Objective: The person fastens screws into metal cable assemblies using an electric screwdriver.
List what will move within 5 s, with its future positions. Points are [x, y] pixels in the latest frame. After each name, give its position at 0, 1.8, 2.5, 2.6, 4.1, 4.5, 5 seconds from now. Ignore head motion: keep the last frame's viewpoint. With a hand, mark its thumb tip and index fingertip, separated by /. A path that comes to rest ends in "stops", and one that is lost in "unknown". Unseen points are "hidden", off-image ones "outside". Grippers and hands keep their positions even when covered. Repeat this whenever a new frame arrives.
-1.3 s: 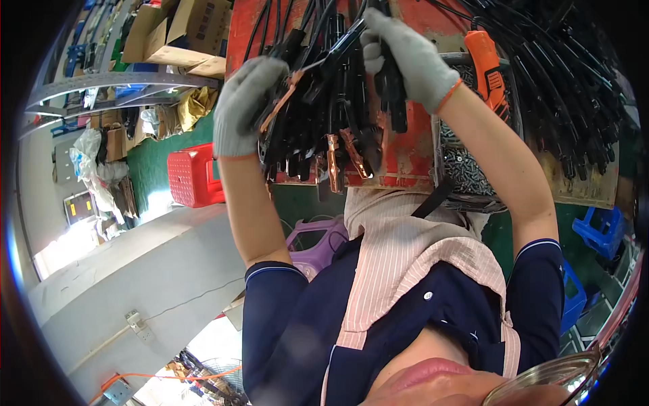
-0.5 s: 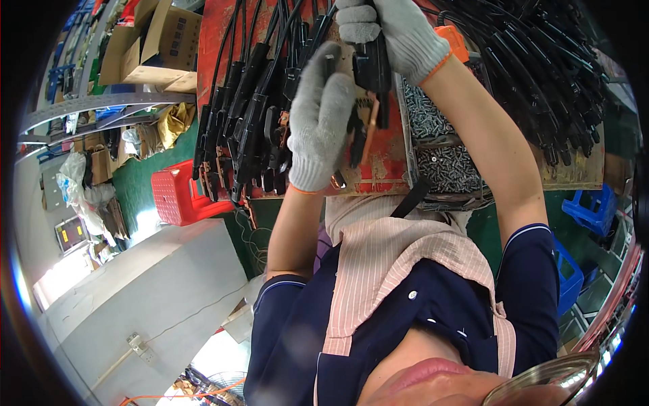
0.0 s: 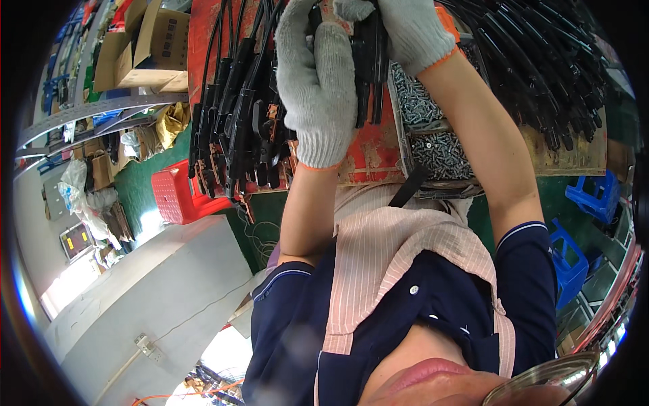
orange and black electric screwdriver: [447, 22] [564, 160] [568, 172] [568, 173] [561, 191] [577, 178] [565, 128]
black clamp with cable: [369, 51] [412, 88] [425, 86] [426, 86] [431, 84] [422, 80] [420, 87]
left hand: [318, 21]/[296, 14] [434, 116]/[429, 98] [408, 88]/[441, 136] [406, 88]/[441, 135] [413, 92]/[445, 135] [432, 110]/[439, 124] [447, 130]/[427, 104]
right hand: outside [561, 150]/[574, 113] [591, 166]/[594, 158] [592, 166]/[594, 159] [550, 179]/[580, 147] [584, 177]/[612, 156] [557, 114]/[573, 84]

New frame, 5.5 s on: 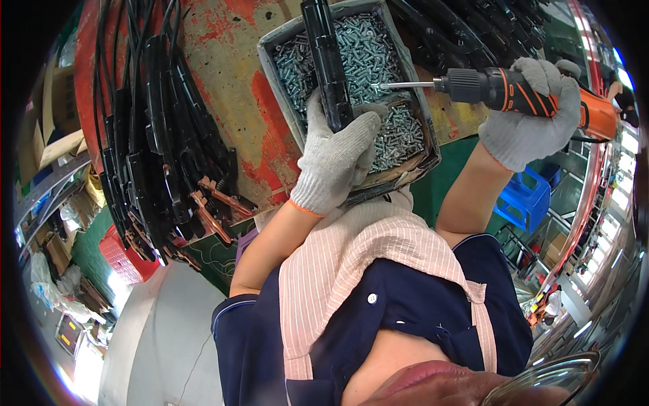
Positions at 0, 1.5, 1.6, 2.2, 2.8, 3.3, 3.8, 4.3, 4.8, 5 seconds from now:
orange and black electric screwdriver: [532, 98] [538, 137] [551, 130] [576, 208] [353, 38] outside outside outside outside [363, 47]
black clamp with cable: [329, 71] [339, 65] [333, 66] outside hidden hidden hidden hidden hidden hidden
black clamp with cable: hidden hidden hidden hidden [173, 119] [201, 50] [235, 63] [275, 57] [309, 76] [309, 76]
left hand: [379, 118]/[359, 101] [380, 113]/[339, 86] [376, 116]/[337, 89] [537, 41]/[480, 19] [232, 157]/[200, 146] [226, 145]/[204, 134] [198, 58]/[168, 36] [223, 34]/outside [356, 114]/[340, 73] [344, 120]/[331, 83]
right hand: [572, 90]/[571, 77] [542, 117]/[574, 62] [532, 114]/[567, 54] [600, 214]/[607, 199] [343, 38]/outside outside/[185, 1] outside/[192, 1] outside [345, 52]/outside [349, 55]/outside

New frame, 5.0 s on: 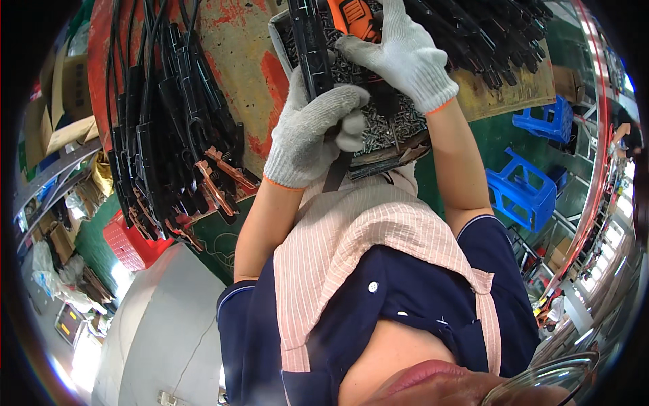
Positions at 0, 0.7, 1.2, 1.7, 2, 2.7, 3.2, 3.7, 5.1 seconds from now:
orange and black electric screwdriver: [361, 30] [553, 136] [524, 115] [529, 113] [517, 101] [512, 89] [515, 108] [492, 106] [525, 71]
black clamp with cable: [311, 56] [329, 50] [327, 56] [330, 46] [334, 56] [332, 56] [336, 57] [333, 48] [326, 48]
left hand: [344, 95]/[333, 65] [359, 75]/[353, 59] [363, 79]/[354, 65] [337, 60]/[341, 67] [309, 54]/[364, 94] [295, 56]/[363, 92] [305, 54]/[365, 94] [314, 66]/[354, 85] [374, 89]/[336, 67]
right hand: [350, 40]/outside [586, 156]/[595, 109] [527, 106]/[541, 81] [555, 108]/[554, 87] [560, 94]/[554, 72] [545, 82]/[547, 58] [554, 105]/[561, 58] [514, 100]/[532, 35] [552, 69]/[561, 48]

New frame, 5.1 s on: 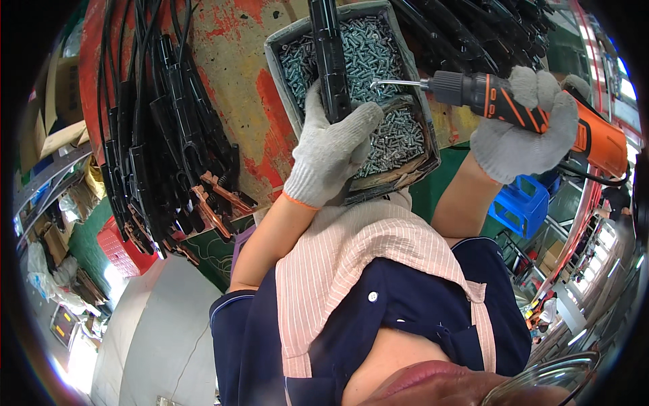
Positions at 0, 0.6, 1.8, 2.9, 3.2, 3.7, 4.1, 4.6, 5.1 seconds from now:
orange and black electric screwdriver: [537, 110] [522, 113] [522, 129] [570, 187] [391, 51] [343, 37] stops
black clamp with cable: [330, 63] [335, 59] [341, 61] [475, 27] hidden hidden hidden hidden hidden
black clamp with cable: hidden hidden hidden hidden [186, 135] [186, 135] [186, 135] [220, 111] [194, 115]
small black plastic jaw cover: hidden hidden hidden hidden hidden hidden [235, 166] [194, 175] [182, 148]
left hand: [379, 112]/[338, 82] [384, 107]/[334, 80] [384, 112]/[341, 85] [542, 111]/[517, 40] [341, 140]/[323, 101] [241, 170]/[235, 165] [248, 186]/[230, 178] [211, 185]/[206, 187] [190, 163]/[186, 139]
right hand: [565, 111]/[576, 87] [554, 111]/[560, 84] [538, 113]/[562, 48] [595, 193]/[599, 161] [375, 63]/outside [256, 92]/[228, 33] [242, 87]/[251, 27] [176, 42]/[175, 57] [155, 13]/[154, 33]

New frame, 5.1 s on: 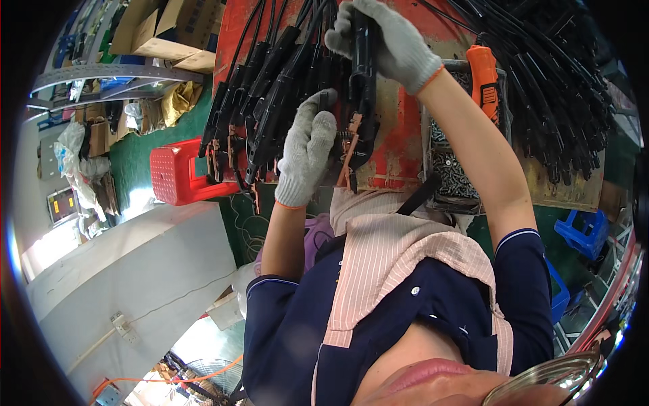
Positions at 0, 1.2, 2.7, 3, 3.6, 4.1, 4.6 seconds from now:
orange and black electric screwdriver: [486, 89] hidden [578, 209] [575, 204] [574, 203] [561, 185] [563, 219]
black clamp with cable: [362, 81] [459, 67] [456, 108] [456, 108] [459, 105] [459, 117] [464, 116]
left hand: [333, 114]/[330, 98] [466, 93]/[431, 54] [471, 145]/[465, 126] [471, 144]/[465, 126] [457, 115]/[460, 144] [440, 104]/[466, 154] [447, 106]/[469, 153]
right hand: outside/[354, 8] outside [583, 200]/[599, 185] [576, 189]/[592, 179] [588, 194]/[594, 185] [585, 184]/[589, 170] [580, 216]/[601, 183]

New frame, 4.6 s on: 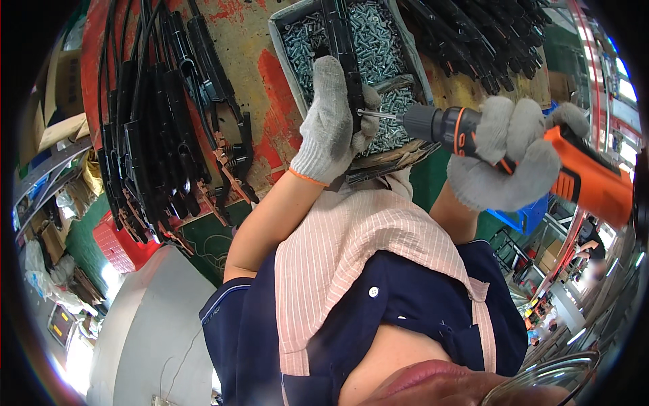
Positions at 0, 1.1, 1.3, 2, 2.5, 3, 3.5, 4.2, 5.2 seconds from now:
orange and black electric screwdriver: [527, 154] [527, 58] [513, 48] [525, 70] [513, 79] [527, 105] [520, 94] [568, 109] [415, 51]
black clamp with cable: [344, 61] [330, 49] [330, 51] [335, 46] [337, 44] [345, 47] [350, 52] [336, 49] hidden
left hand: [318, 58]/[372, 99] [376, 94]/[340, 75] [376, 98]/[335, 76] [384, 93]/[338, 72] [387, 93]/[342, 68] [387, 89]/[344, 70] [387, 98]/[348, 74] [369, 98]/[336, 75] [295, 94]/[276, 74]
right hand: [555, 154]/[574, 99] [524, 60]/[542, 25] [514, 36]/[523, 5] [558, 64]/[553, 45] [532, 61]/[538, 52] [549, 108]/[591, 71] [546, 107]/[592, 61] [502, 81]/[610, 79] [413, 61]/outside

